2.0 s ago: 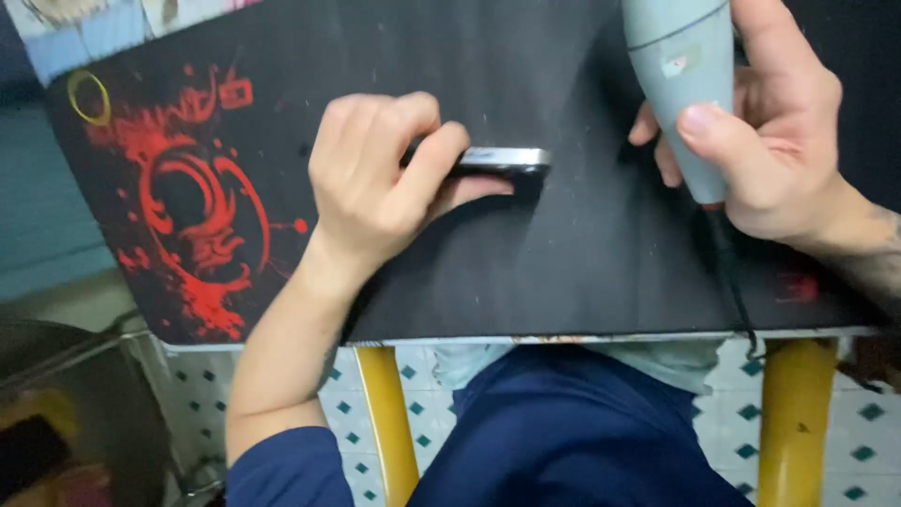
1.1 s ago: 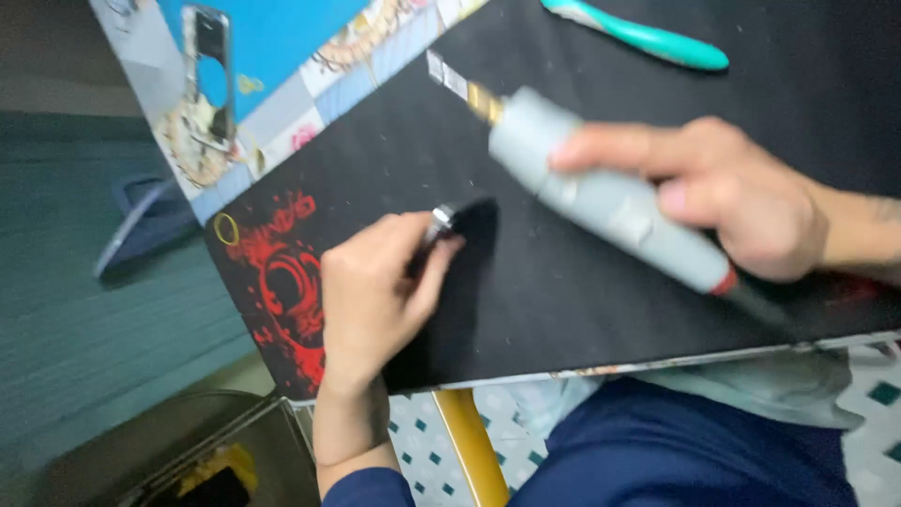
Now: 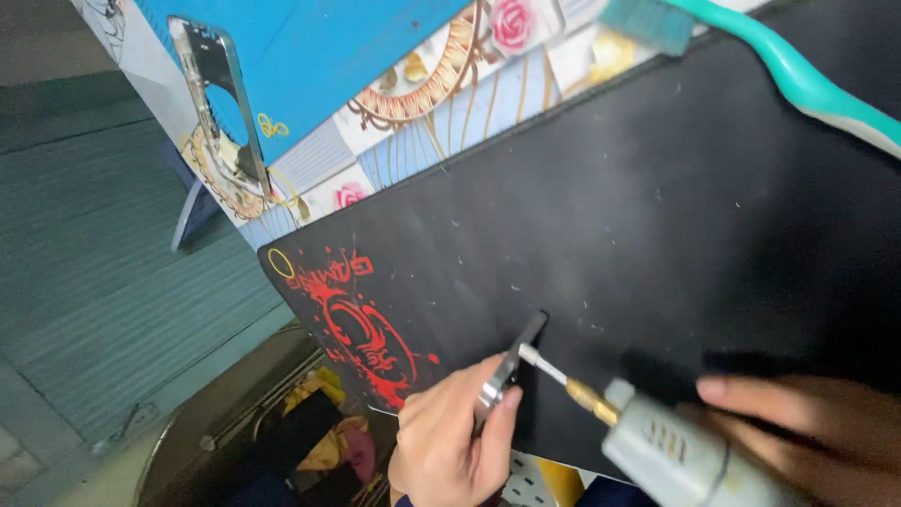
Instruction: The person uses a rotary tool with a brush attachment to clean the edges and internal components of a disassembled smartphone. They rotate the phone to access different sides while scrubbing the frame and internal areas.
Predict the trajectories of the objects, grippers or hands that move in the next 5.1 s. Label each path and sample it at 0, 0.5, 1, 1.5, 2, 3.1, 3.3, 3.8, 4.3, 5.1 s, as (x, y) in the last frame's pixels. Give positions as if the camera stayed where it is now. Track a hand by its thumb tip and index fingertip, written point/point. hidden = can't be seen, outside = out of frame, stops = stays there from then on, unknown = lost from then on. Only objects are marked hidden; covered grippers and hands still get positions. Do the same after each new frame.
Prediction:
disassembled smartphone housing: (510, 366) (515, 341) (513, 342) (515, 341) (512, 339) (513, 335) (511, 337) (498, 417) (579, 478) (480, 448)
grey corded rotary tool: (704, 472) (697, 453) (696, 468) (698, 466) (701, 470) (708, 479) (709, 484) (786, 444) hidden outside
left hand: (505, 392)/(510, 365) (512, 353)/(515, 345) (506, 353)/(514, 346) (511, 354)/(514, 340) (509, 352)/(512, 340) (510, 345)/(512, 339) (511, 343)/(513, 339) (500, 438)/(502, 407) (580, 500)/(588, 464) (472, 438)/(433, 460)
right hand: outside/(689, 417) (742, 478)/(692, 408) (761, 505)/(695, 430) (764, 492)/(704, 431) (767, 493)/(705, 422) (759, 475)/(702, 430) (767, 488)/(711, 438) outside/(737, 453) unknown

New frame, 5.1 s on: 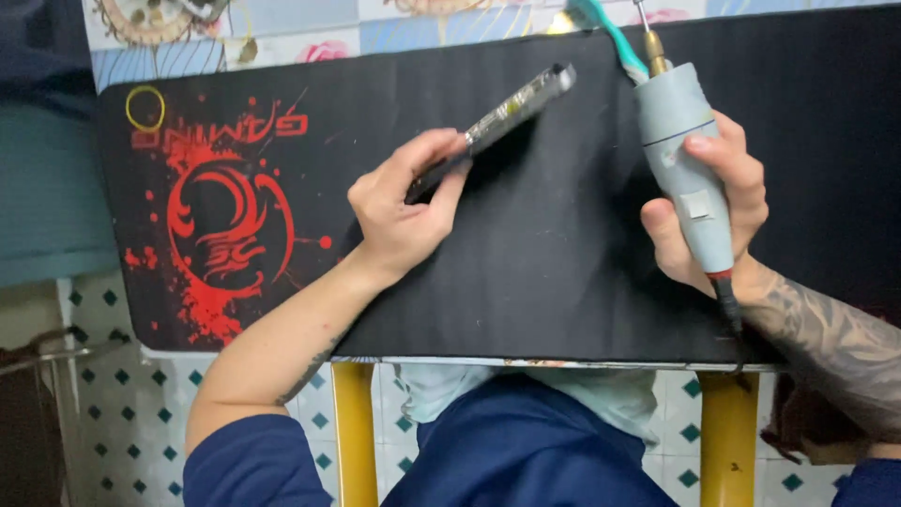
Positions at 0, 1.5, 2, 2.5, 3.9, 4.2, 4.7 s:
disassembled smartphone housing: (490, 131) (484, 137) (472, 156) (474, 130) (490, 115) stops
grey corded rotary tool: (686, 162) (629, 197) (652, 192) (671, 188) (614, 197) (617, 202) (611, 206)
left hand: (462, 156)/(450, 137) (471, 193)/(469, 153) (465, 180)/(466, 148) (473, 154)/(465, 119) (441, 160)/(476, 136) (445, 161)/(472, 136) (439, 164)/(472, 138)
right hand: (652, 210)/(693, 147) (625, 263)/(651, 207) unknown

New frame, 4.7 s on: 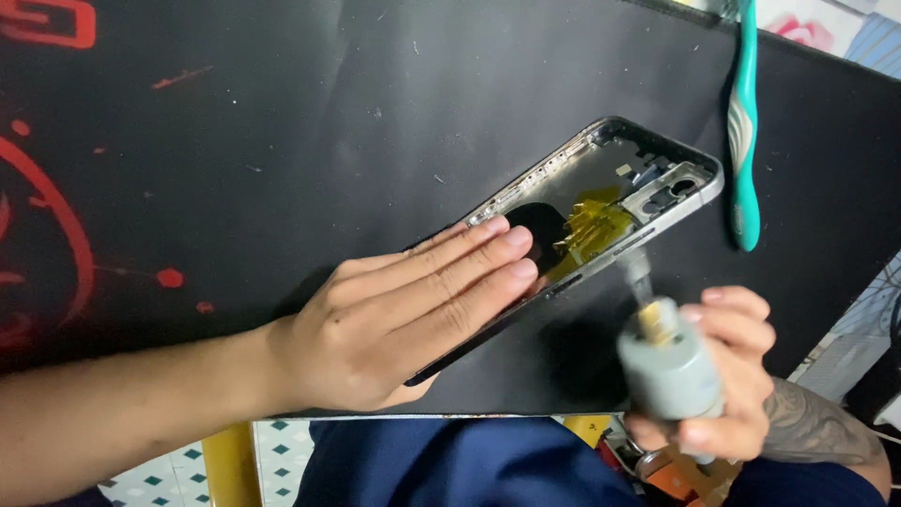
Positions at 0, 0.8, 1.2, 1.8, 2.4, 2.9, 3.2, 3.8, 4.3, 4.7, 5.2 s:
grey corded rotary tool: (674, 373) (661, 378) (677, 362) (677, 364) (667, 372) (687, 353) (689, 352) (665, 366) (674, 361) (648, 374) (639, 381)
right hand: (648, 434)/(689, 421) (641, 440)/(684, 424) (642, 429)/(690, 413) (637, 423)/(691, 418) (634, 433)/(690, 421) (639, 419)/(694, 407) (637, 417)/(695, 409) (628, 423)/(676, 416) (632, 425)/(680, 412) (622, 424)/(670, 420) (614, 425)/(662, 423)

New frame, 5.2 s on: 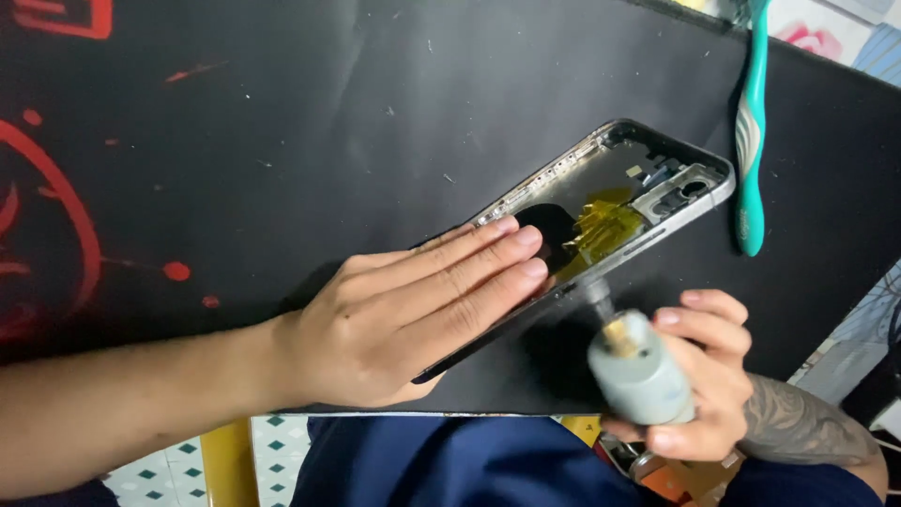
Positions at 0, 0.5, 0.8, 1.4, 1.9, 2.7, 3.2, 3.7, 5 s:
disassembled smartphone housing: (570, 239) (569, 238) (567, 238) (569, 240) (570, 238) (741, 417) outside (700, 404) (635, 279)
grey corded rotary tool: (643, 380) (670, 361) (655, 369) (649, 375) (667, 363) outside outside outside (662, 435)
left hand: (466, 294)/(534, 267) (462, 292)/(534, 268) (463, 289)/(533, 267) (462, 291)/(533, 266) (463, 291)/(537, 265) outside/(750, 484) (688, 497)/(685, 497) (590, 425)/(634, 422) (505, 321)/(608, 312)
right hand: (618, 424)/(667, 422) (625, 420)/(675, 416) (624, 421)/(674, 418) (623, 423)/(674, 419) (630, 413)/(688, 411) outside outside outside (618, 439)/(669, 462)

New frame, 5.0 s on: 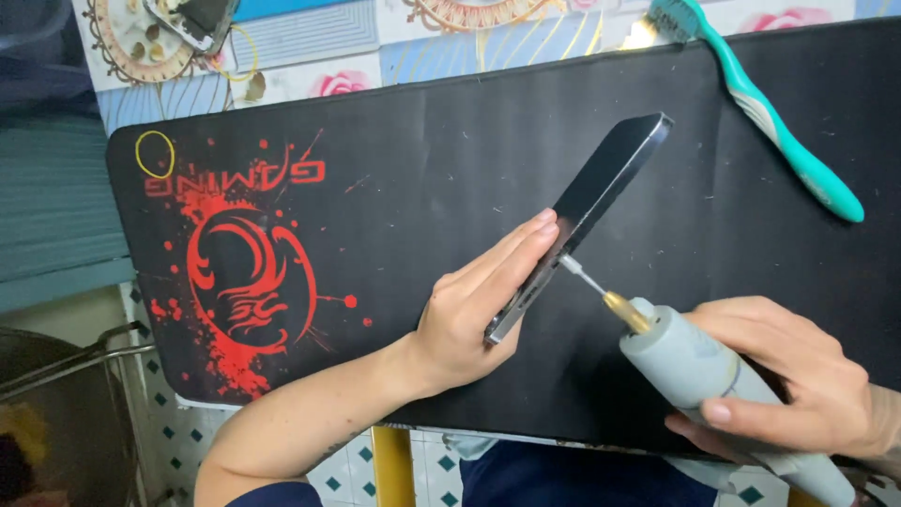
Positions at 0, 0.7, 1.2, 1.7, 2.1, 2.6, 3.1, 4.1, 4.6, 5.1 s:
disassembled smartphone housing: (580, 221) (578, 222) (576, 220) (562, 220) (551, 225) (545, 223) stops
grey corded rotary tool: (711, 387) (705, 371) (683, 390) (671, 401) (673, 378) (679, 379) (659, 380) (654, 388) (654, 390) (646, 395)
left hand: (511, 274)/(546, 236) (509, 274)/(544, 233) (518, 274)/(542, 234) (505, 277)/(529, 234) (511, 281)/(528, 238) (506, 280)/(522, 235) (497, 279)/(513, 236) (491, 281)/(511, 238) stops
right hand: (684, 410)/(702, 398) (678, 410)/(687, 388) (659, 421)/(657, 357) (664, 437)/(652, 347) (662, 433)/(659, 408) (669, 427)/(662, 381) (645, 431)/(646, 414) (643, 430)/(640, 417) (643, 428)/(643, 417) (635, 434)/(638, 421)

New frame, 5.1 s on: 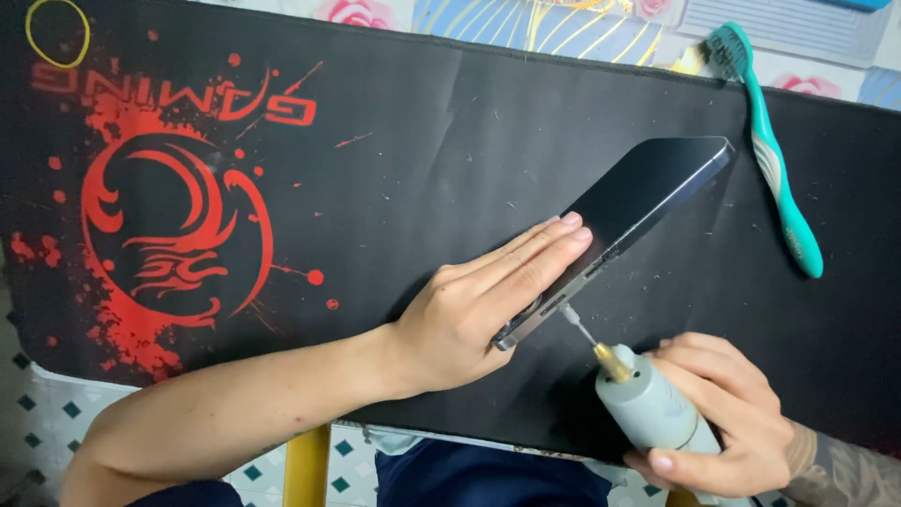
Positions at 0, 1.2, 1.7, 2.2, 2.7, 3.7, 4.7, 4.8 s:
disassembled smartphone housing: (608, 232) (608, 233) (607, 233) (610, 232) (609, 233) (596, 250) (594, 290) (595, 294)
grey corded rotary tool: (659, 418) (664, 409) (671, 402) (674, 401) (677, 398) (657, 393) (689, 420) (692, 423)
left hand: (527, 282)/(578, 241) (528, 285)/(579, 240) (533, 284)/(579, 241) (523, 282)/(581, 242) (546, 290)/(582, 240) (554, 285)/(567, 238) (523, 303)/(530, 265) (527, 299)/(534, 263)
right hand: (635, 453)/(659, 446) (631, 450)/(656, 440) (632, 448)/(661, 434) (636, 453)/(661, 431) (648, 464)/(668, 430) (648, 455)/(668, 438) unknown

